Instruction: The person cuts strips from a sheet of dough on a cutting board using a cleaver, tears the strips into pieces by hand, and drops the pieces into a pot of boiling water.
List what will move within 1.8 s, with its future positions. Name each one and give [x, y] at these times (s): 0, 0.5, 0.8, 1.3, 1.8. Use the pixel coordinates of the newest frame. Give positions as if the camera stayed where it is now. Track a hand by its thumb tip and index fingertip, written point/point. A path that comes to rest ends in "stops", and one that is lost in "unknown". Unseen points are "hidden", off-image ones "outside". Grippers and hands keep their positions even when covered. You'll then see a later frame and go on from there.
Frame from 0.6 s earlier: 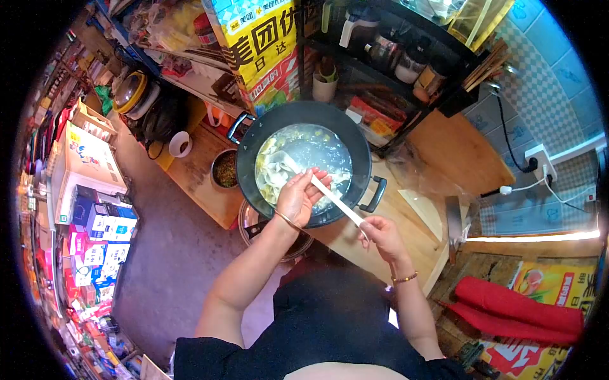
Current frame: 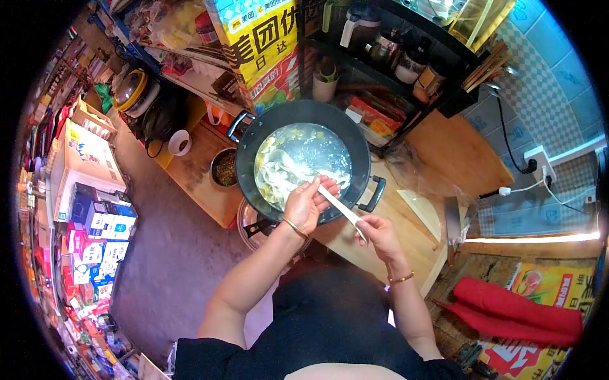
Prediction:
left hand: [316, 179]/[326, 179] [332, 191]/[341, 192] [312, 175]/[321, 174] [322, 184]/[330, 185] [327, 189]/[337, 188]
right hand: [359, 222]/[355, 222] [349, 214]/[347, 217] [356, 215]/[352, 215] [348, 213]/[345, 215] [345, 208]/[341, 209]

